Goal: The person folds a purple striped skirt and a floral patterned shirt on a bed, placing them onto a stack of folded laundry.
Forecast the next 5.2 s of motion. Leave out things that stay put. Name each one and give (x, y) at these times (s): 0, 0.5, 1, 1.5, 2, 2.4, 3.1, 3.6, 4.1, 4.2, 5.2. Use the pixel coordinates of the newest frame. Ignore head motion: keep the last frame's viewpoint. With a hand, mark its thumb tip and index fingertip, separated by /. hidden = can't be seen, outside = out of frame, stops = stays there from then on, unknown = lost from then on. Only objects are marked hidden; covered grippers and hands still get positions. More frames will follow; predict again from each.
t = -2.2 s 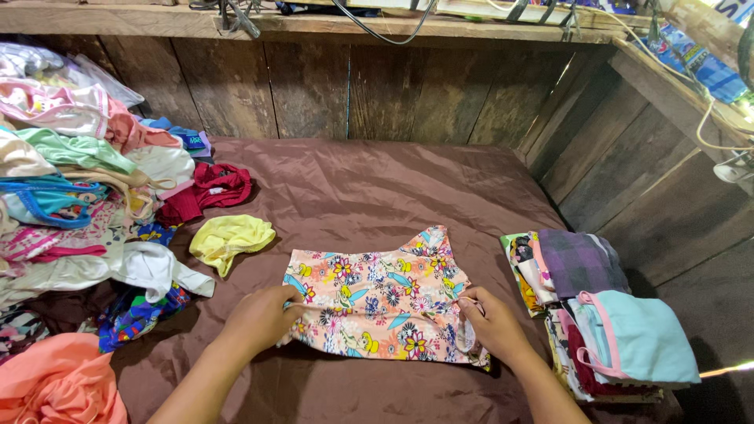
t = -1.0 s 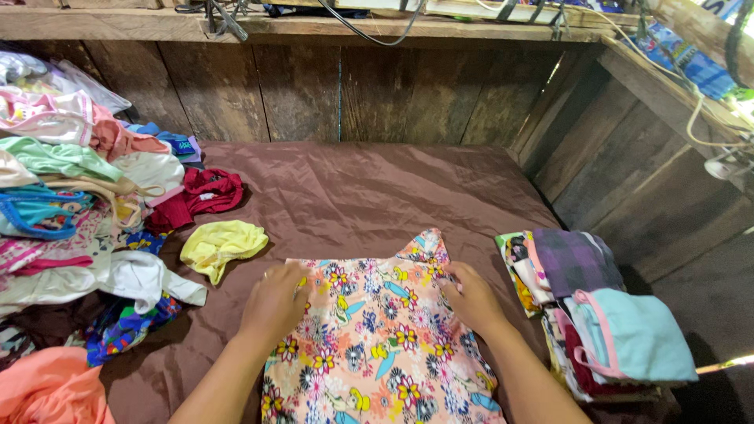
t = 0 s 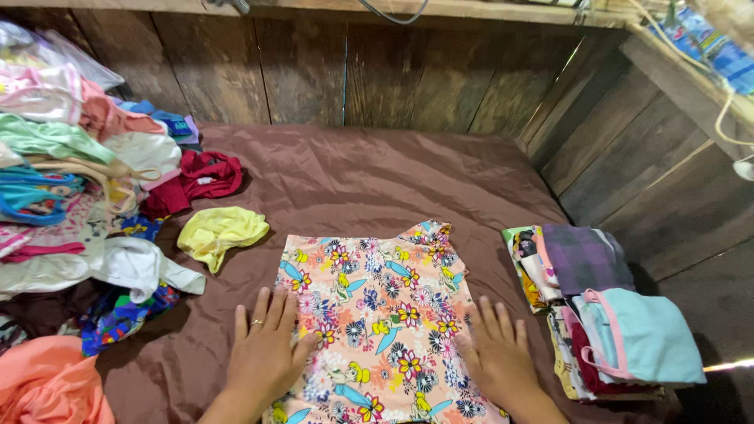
peach floral patterned shirt: (377, 324) (377, 324) (371, 330) (375, 303) (377, 298) (378, 296) (376, 298) (376, 298) (373, 307) (374, 306) (388, 330)
left hand: (315, 339)/(294, 290) (324, 410)/(303, 345) outside (289, 332)/(288, 319) (289, 306)/(284, 296) (300, 313)/(292, 288) (309, 311)/(300, 290) (333, 352)/(312, 299) (288, 321)/(277, 311) (289, 324)/(276, 309) (278, 347)/(278, 327)
right hand: (458, 340)/(473, 303) (437, 381)/(448, 335) outside (483, 314)/(474, 311) (469, 281)/(461, 281) (471, 281)/(471, 274) (468, 298)/(477, 277) (445, 364)/(446, 320) (479, 362)/(463, 344) (480, 363)/(465, 346) (499, 400)/(482, 383)

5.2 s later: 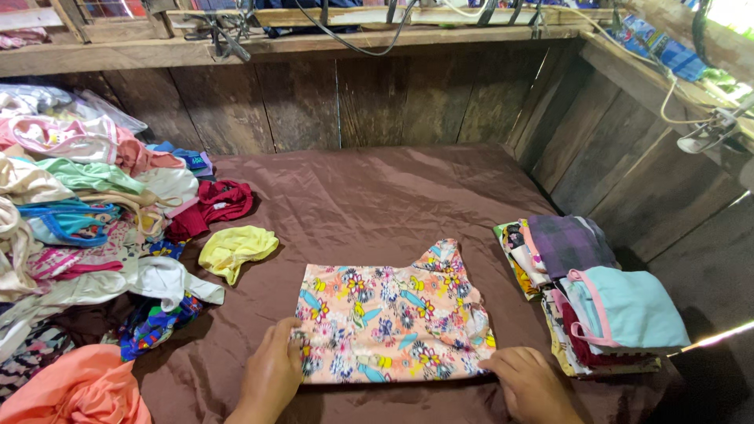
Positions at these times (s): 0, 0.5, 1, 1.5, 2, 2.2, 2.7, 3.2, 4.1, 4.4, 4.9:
peach floral patterned shirt: (394, 322) (390, 344) (388, 341) (389, 335) (395, 336) (395, 336) (401, 340) (397, 333) (391, 332) stops
left hand: (296, 342)/(295, 324) (339, 365)/(332, 337) (316, 351)/(310, 345) (313, 339)/(306, 331) (366, 403)/(358, 346) (332, 398)/(321, 341) (318, 362)/(310, 350) (309, 385)/(308, 371) (331, 296)/(324, 292) (325, 290)/(320, 286) (371, 335)/(367, 305)
right hand: (503, 379)/(485, 364) (438, 358)/(433, 337) (450, 340)/(453, 336) (445, 335)/(446, 328) (406, 404)/(401, 357) (434, 403)/(433, 348) (401, 381)/(399, 360) (418, 373)/(417, 363) (403, 316)/(406, 285) (357, 399)/(348, 359) (421, 306)/(422, 285)

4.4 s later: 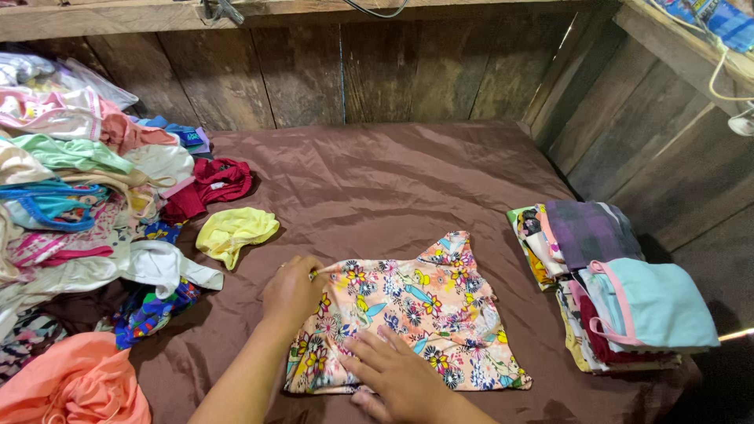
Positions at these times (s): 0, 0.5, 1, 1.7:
left hand: (326, 277)/(320, 273) (374, 326)/(370, 293) (364, 315)/(351, 277) (323, 258)/(311, 239)
right hand: (357, 393)/(349, 351) (426, 295)/(428, 273) (458, 266)/(466, 247) (372, 327)/(376, 292)

